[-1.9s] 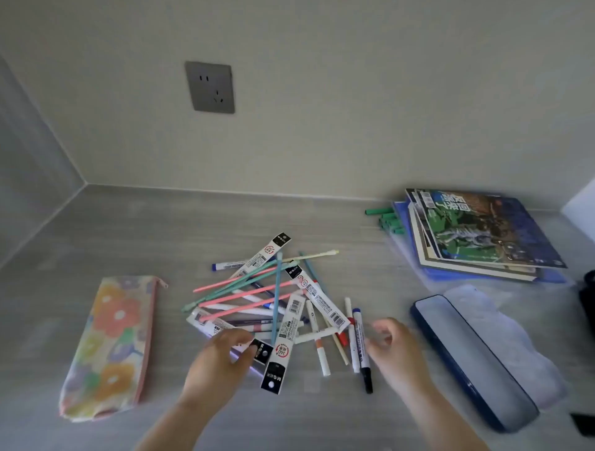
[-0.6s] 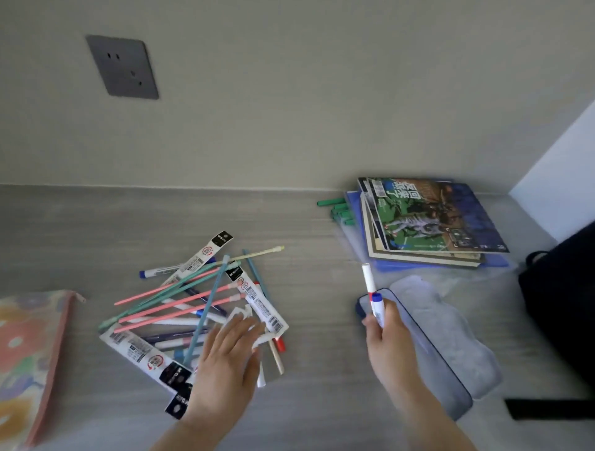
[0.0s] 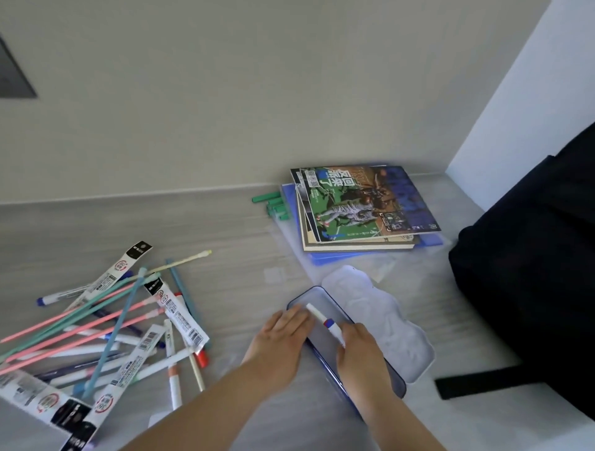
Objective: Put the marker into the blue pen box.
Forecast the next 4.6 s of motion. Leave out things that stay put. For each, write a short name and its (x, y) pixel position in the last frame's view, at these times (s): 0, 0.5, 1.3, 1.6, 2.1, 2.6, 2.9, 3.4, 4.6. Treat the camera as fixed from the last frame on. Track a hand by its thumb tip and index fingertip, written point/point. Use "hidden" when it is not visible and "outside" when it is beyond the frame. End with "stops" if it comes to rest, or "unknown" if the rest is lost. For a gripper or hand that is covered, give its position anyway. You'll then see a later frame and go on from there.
pair of markers, red-banded and black-capped: (335, 329) (302, 337) (264, 355) stops
pair of white markers, green and orange bands: (168, 364) (168, 364) (168, 364) (168, 364) (133, 381) (156, 364) (164, 368) (293, 333) (238, 363)
white and black lead refill pack: (113, 392) (113, 392) (113, 392) (113, 392) (65, 370) (49, 378) (48, 383) (57, 385) (57, 385)
left hand: (297, 336)/(313, 303) (263, 332)/(276, 298) (105, 410)/(120, 402) outside/(71, 425) (35, 417)/(16, 417) (7, 430)/(25, 412) (90, 418)/(99, 386) (245, 344)/(262, 306) (121, 431)/(142, 379)
right hand: (347, 336)/(336, 321) (311, 343)/(310, 330) (232, 366)/(224, 355) (152, 367)/(157, 352) (158, 426)/(149, 406) (169, 364)/(186, 356) (193, 369)/(193, 380) (310, 335)/(312, 339) (177, 415)/(170, 382)

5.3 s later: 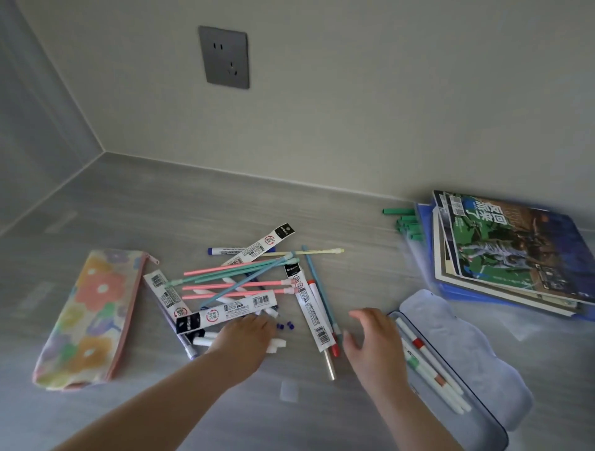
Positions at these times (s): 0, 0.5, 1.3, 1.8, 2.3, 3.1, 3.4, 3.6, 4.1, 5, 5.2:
blue tin pen box: (454, 377) (437, 375) (401, 353) (387, 347) (394, 346) stops
pair of white markers, blue and pink bands: (242, 342) (338, 345) (398, 371) (388, 366) (383, 354) (383, 354) (383, 354) (383, 354) (383, 354) hidden hidden
pair of white markers: hidden hidden hidden hidden (237, 292) (227, 298) (218, 304) (215, 299) (374, 335) (393, 363) (393, 363)
red-capped whiteboard marker: (324, 318) (324, 318) (324, 318) (324, 318) (324, 318) (324, 318) (324, 318) (324, 318) (324, 318) (324, 318) (306, 316)
white and black lead refill pack: (227, 312) (205, 319) stops
white and black lead refill pack: (310, 306) (310, 306) (310, 306) (310, 306) (310, 306) (310, 306) (310, 306) (310, 306) (310, 306) (278, 302) (264, 307)
left hand: (260, 337)/(272, 313) (335, 396)/(355, 372) (437, 429)/(434, 390) (392, 387)/(396, 346) (195, 364)/(179, 325) (187, 345)/(186, 355) (185, 345)/(183, 357) (184, 344)/(184, 356) (240, 353)/(231, 342) (300, 376)/(279, 358) (273, 358)/(261, 350)
right hand: (345, 342)/(349, 322) (499, 403)/(514, 395) (472, 382)/(479, 352) (446, 363)/(465, 335) (282, 334)/(277, 311) (233, 308)/(245, 286) (232, 310)/(240, 302) (229, 306)/(240, 313) (381, 344)/(378, 344) (325, 361)/(331, 346) (292, 343)/(309, 335)

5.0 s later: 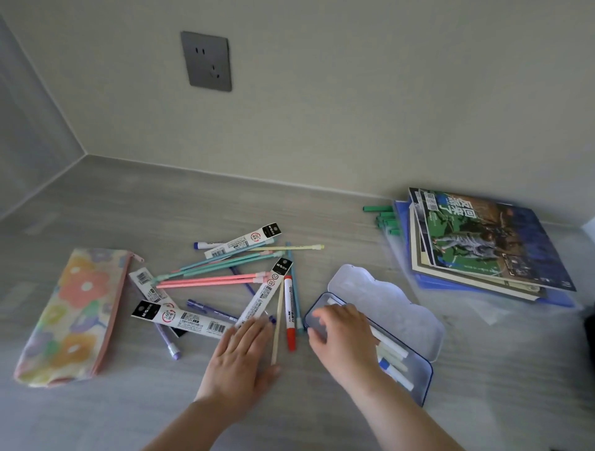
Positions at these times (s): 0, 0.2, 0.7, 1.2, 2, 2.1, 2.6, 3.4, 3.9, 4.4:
red-capped whiteboard marker: (290, 312) (291, 309) (287, 308) (373, 345) (366, 363) stops
blue-capped whiteboard marker: (223, 245) (223, 245) (223, 245) (223, 245) (223, 245) (223, 245) (224, 255) (220, 232) (357, 275) (364, 322)
white and black lead refill pack: (263, 295) (249, 300) (249, 312) stops
left hand: (283, 362)/(264, 348) (257, 344)/(246, 341) (250, 343)/(240, 339) (253, 346)/(241, 339) (193, 299)/(182, 303) (188, 295)/(183, 306) (187, 295)/(182, 312) (185, 293)/(182, 308) (209, 307)/(197, 306) (341, 376)/(337, 342)
right hand: (308, 348)/(313, 333) (276, 332)/(293, 325) (289, 310)/(299, 311) (383, 360)/(387, 363) (277, 250)/(274, 249) (257, 240)/(254, 237) (227, 240)/(225, 237) (219, 231)/(217, 227) (355, 285)/(349, 277) (379, 332)/(374, 322)

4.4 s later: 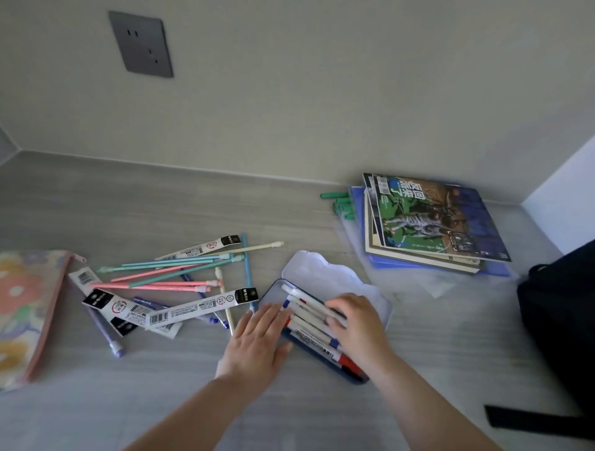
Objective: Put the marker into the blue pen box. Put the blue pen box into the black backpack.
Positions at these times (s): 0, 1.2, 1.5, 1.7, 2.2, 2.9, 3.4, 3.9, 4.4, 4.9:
blue tin pen box: (325, 318) (311, 322) (312, 323) (311, 324) (314, 324) (437, 339) outside outside outside outside
black Nike backpack: (562, 316) (562, 316) (562, 316) (562, 316) (562, 316) (562, 316) (562, 316) outside outside outside
left hand: (292, 359)/(289, 326) (291, 314)/(287, 280) (298, 324)/(290, 288) (292, 323)/(289, 288) (277, 306)/(272, 279) (423, 300)/(428, 303) outside outside outside outside
right hand: (329, 313)/(326, 304) (310, 328)/(322, 293) (311, 337)/(324, 321) (306, 347)/(323, 317) (315, 357)/(318, 295) (439, 416)/(460, 363) outside outside outside outside

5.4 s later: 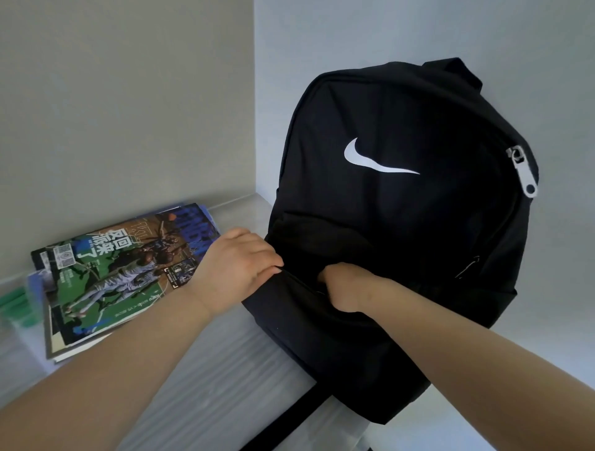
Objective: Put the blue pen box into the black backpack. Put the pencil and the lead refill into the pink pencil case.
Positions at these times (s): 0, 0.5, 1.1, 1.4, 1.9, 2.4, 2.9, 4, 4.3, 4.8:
left hand: (281, 264)/(277, 266) (271, 275)/(271, 272) outside unknown
right hand: (326, 289)/(316, 289) (339, 272)/(333, 257) outside outside outside unknown

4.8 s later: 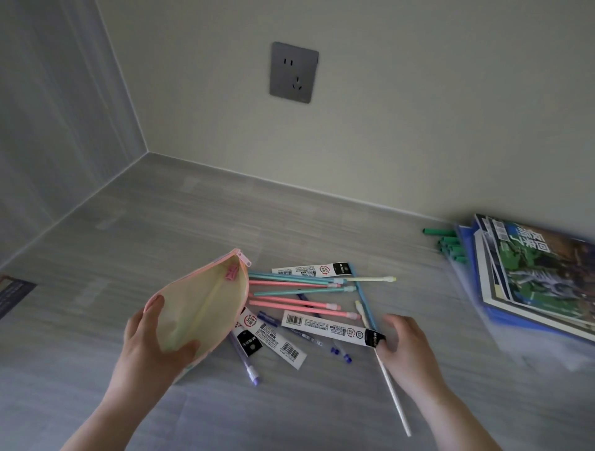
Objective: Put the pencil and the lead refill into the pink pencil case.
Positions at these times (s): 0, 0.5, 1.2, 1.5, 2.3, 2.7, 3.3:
pink floral pencil case: (200, 309) (197, 307) (187, 313) (185, 319) (239, 401) (286, 395) (297, 440)
pair of pink pencils: (302, 306) (288, 293) (298, 267) (378, 224) (256, 361) (272, 397) (292, 399)
light blue pencil: (297, 277) (288, 279) (306, 291) (301, 292) stops
left hand: (196, 344)/(165, 293) (190, 350)/(159, 298) (179, 358)/(150, 305) (188, 357)/(160, 299) (240, 412)/(240, 338) (270, 414)/(263, 333) (257, 396)/(275, 370)
right hand: (378, 343)/(380, 316) (308, 298)/(298, 270) (322, 277)/(320, 279) (343, 241)/(345, 241) (295, 349)/(281, 348) (287, 423)/(288, 404) (309, 373)/(301, 361)

